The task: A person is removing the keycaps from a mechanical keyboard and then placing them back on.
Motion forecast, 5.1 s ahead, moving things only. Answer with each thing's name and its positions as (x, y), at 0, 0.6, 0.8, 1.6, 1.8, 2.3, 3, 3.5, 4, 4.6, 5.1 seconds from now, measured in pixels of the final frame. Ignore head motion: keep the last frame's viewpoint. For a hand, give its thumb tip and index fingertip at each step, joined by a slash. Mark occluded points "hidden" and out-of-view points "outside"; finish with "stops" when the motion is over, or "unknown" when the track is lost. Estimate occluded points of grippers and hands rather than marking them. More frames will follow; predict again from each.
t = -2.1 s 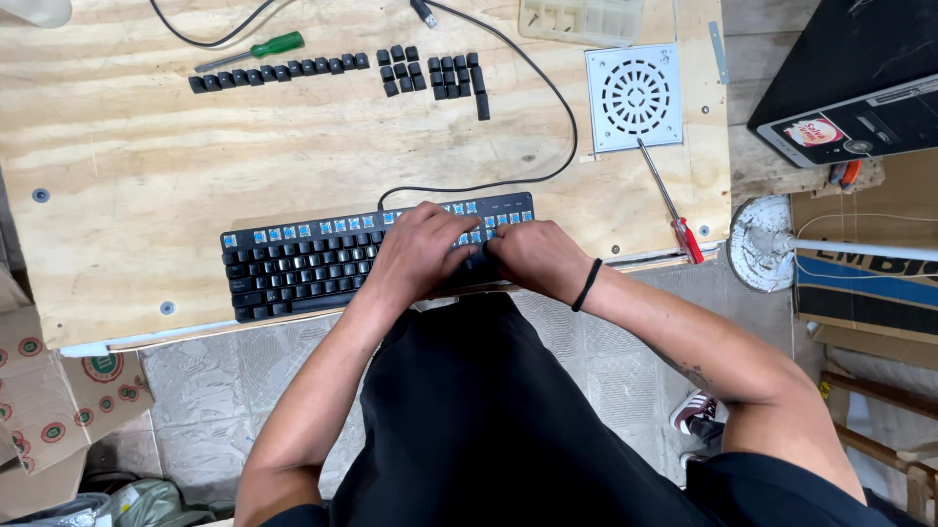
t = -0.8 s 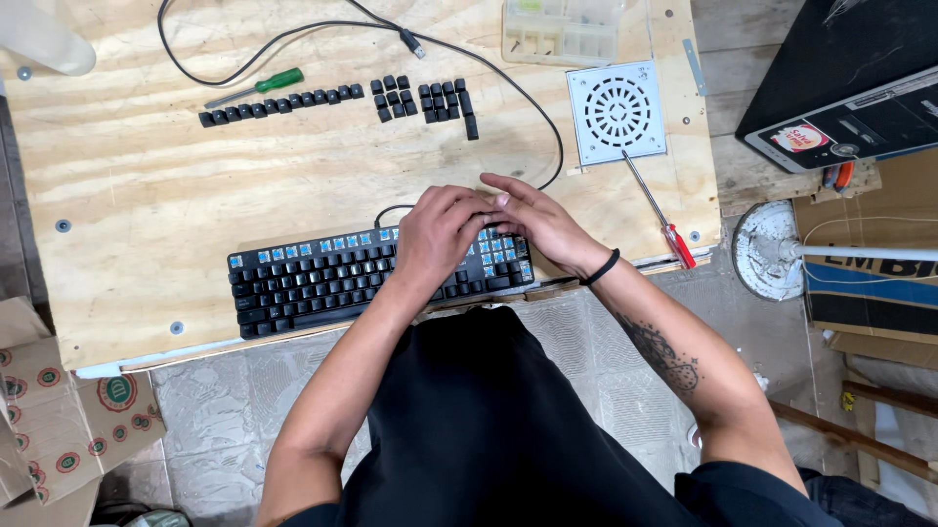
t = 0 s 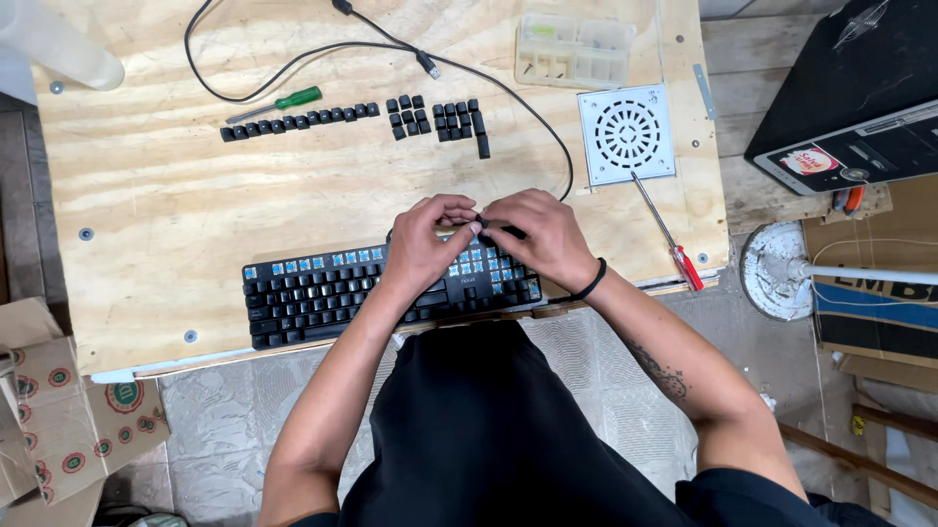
small black keycap: (481, 222) (450, 166) (447, 152) (446, 145) stops
small black keycap: hidden hidden hidden hidden hidden (513, 282) (512, 279) (510, 279) (513, 277) (519, 258) (511, 221)
left hand: (476, 229)/(472, 208) (426, 216)/(417, 194) (416, 217)/(406, 196) (434, 231)/(431, 209) (467, 259)/(468, 239) (495, 300)/(494, 257) (497, 297)/(493, 257) (499, 299)/(494, 256) (500, 298)/(495, 257) (497, 287)/(492, 255) (487, 259)/(488, 245)
right hand: (488, 229)/(483, 215) (451, 169)/(451, 168) (449, 160)/(450, 160) (484, 158)/(482, 155) (521, 184)/(515, 181) (516, 294)/(515, 281) (514, 291)/(513, 278) (521, 292)/(519, 283) (515, 293)/(514, 280) (523, 266)/(519, 255) (514, 227)/(509, 213)

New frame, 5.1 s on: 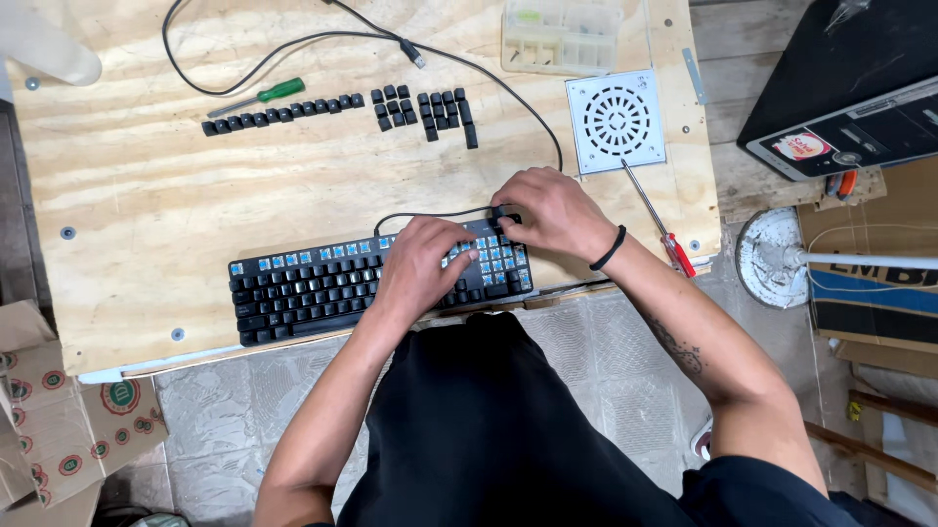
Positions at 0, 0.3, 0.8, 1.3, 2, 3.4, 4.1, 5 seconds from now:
small black keycap: (498, 214) (474, 172) (446, 143) stops
small black keycap: hidden hidden hidden hidden (514, 268) (469, 153) (454, 139) (459, 136)
left hand: (474, 252)/(475, 238) (436, 247)/(436, 233) (413, 235)/(412, 222) (425, 237)/(424, 222) (499, 290)/(493, 248) (458, 263)/(453, 239) (435, 232)/(430, 208) (474, 295)/(472, 268)
right hand: (500, 219)/(495, 205) (475, 177)/(475, 169) (450, 146)/(454, 149) (454, 138)/(457, 134) (518, 283)/(516, 271) (470, 160)/(472, 148) (458, 145)/(463, 144) (501, 307)/(509, 285)

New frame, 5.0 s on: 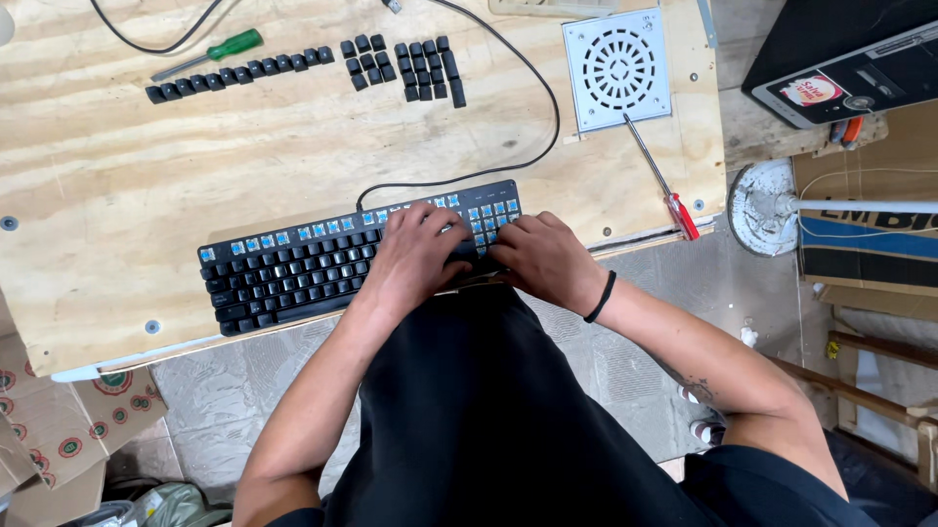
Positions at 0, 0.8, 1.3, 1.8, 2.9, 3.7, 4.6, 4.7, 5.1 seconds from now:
wide black keycap: (492, 263) (493, 264) (486, 259) (493, 225) (522, 225) hidden hidden hidden (469, 206)
blue and white key switch: hidden hidden hidden (485, 233) (476, 228) (497, 268) stops
left hand: (464, 268)/(461, 240) (465, 264)/(461, 239) (465, 267)/(460, 239) (486, 244)/(482, 222) (468, 230)/(477, 209) (472, 247)/(473, 228) (469, 245)/(470, 225) (467, 246)/(468, 227) (484, 242)/(483, 224)
right hand: (493, 279)/(501, 255) (498, 270)/(505, 256) (489, 265)/(494, 250) (490, 243)/(489, 212) (528, 205)/(517, 214) (505, 267)/(511, 263) (499, 256)/(502, 257) (500, 267)/(495, 244) (490, 249)/(463, 179)

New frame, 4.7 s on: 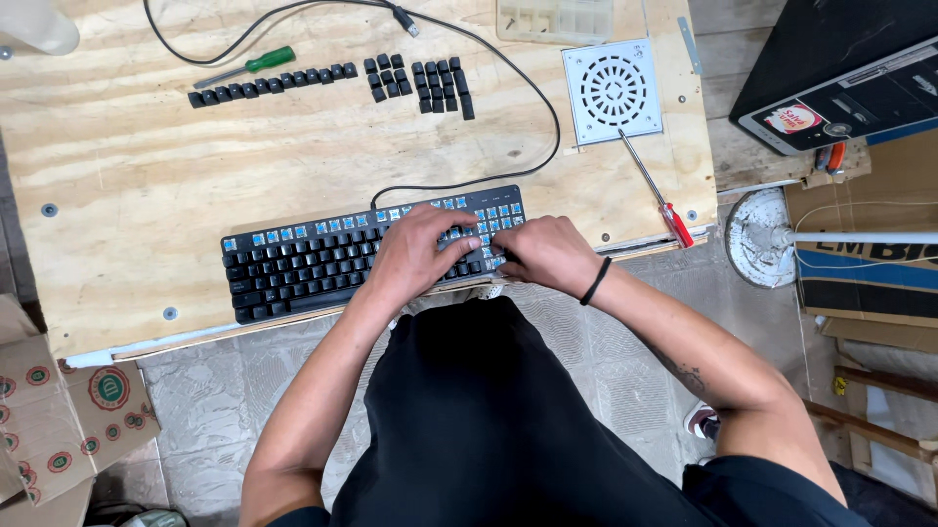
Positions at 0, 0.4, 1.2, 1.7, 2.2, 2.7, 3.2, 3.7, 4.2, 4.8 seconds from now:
wide black keycap: hidden (477, 202) (464, 182) (429, 138) (436, 126) stops
small black keycap: hidden hidden (514, 260) (514, 260) (514, 260) (514, 260) (514, 261) (511, 246) (524, 245) (544, 237)
left hand: (475, 239)/(476, 223) (491, 237)/(490, 219) (456, 192)/(458, 173) (420, 148)/(423, 135) (426, 140)/(425, 131) (469, 223)/(469, 201) (496, 264)/(488, 244) (504, 265)/(501, 234) (521, 250)/(515, 241) (520, 254)/(522, 237)
right hand: (505, 268)/(501, 247) (496, 245)/(473, 179) (475, 189)/(462, 167) (534, 156)/(531, 141) (550, 155)/(545, 142) (520, 251)/(521, 238) (514, 269)/(523, 260) (518, 256)/(512, 241) (519, 259)/(517, 237) (539, 241)/(534, 230)

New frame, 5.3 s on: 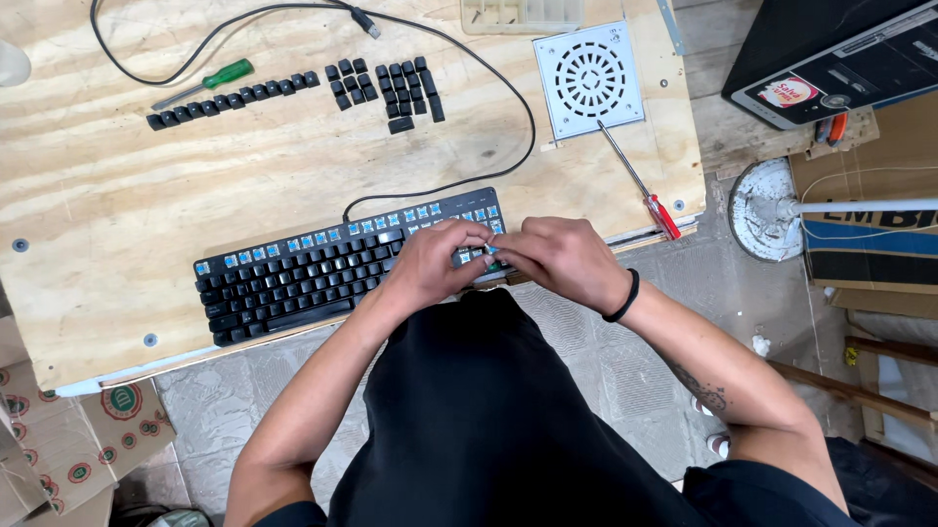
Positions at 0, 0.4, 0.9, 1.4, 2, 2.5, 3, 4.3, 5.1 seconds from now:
small black keycap: hidden hidden hidden hidden (498, 208) (463, 173) (447, 146) (424, 123) (422, 121)
left hand: (489, 260)/(490, 237) (477, 258)/(488, 223) (456, 249)/(457, 219) (457, 249)/(456, 217) (505, 219)/(496, 201) (463, 173)/(465, 167) (449, 156)/(447, 140) (330, 178)/(318, 161) (301, 274)/(283, 249)
right hand: (503, 249)/(494, 243) (502, 265)/(507, 261) (501, 270)/(504, 263) (502, 268)/(507, 259) (515, 188)/(483, 169) (472, 178)/(458, 159) (454, 156)/(446, 136) (434, 136)/(432, 121) (471, 218)/(470, 209)

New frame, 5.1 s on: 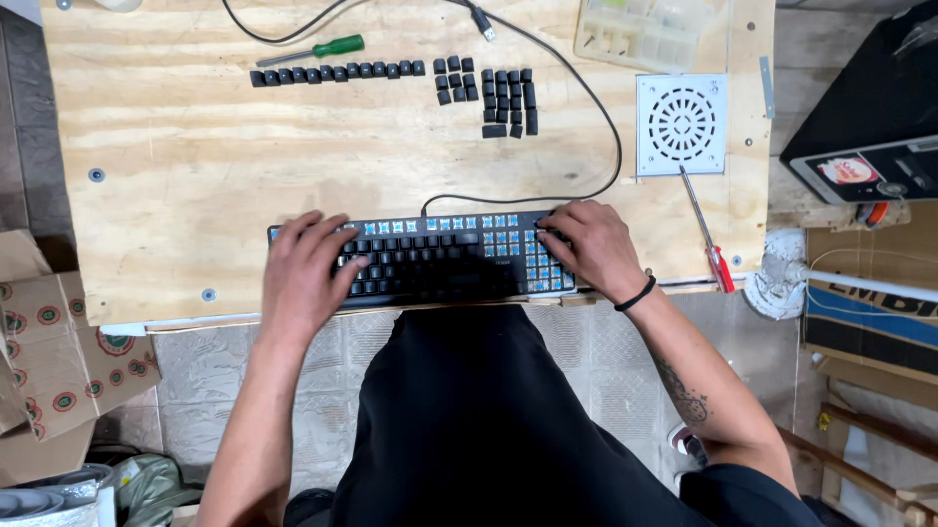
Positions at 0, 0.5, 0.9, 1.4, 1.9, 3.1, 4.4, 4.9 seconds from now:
small black keycap: hidden (502, 278) (505, 275) (514, 273) (527, 267) (529, 271) hidden hidden
left hand: (368, 258)/(357, 230) (492, 295)/(487, 278) (491, 290)/(491, 281) (510, 279)/(506, 258) (524, 277)/(520, 264) (520, 279)/(523, 265) (490, 273)/(489, 264) (487, 277)/(479, 272)
right hand: (541, 234)/(541, 225) (504, 282)/(508, 270) (503, 283)/(512, 273) (522, 283)/(510, 267) (522, 280)/(520, 256) (529, 281)/(527, 261) (513, 279)/(512, 271) (509, 274)/(511, 271)

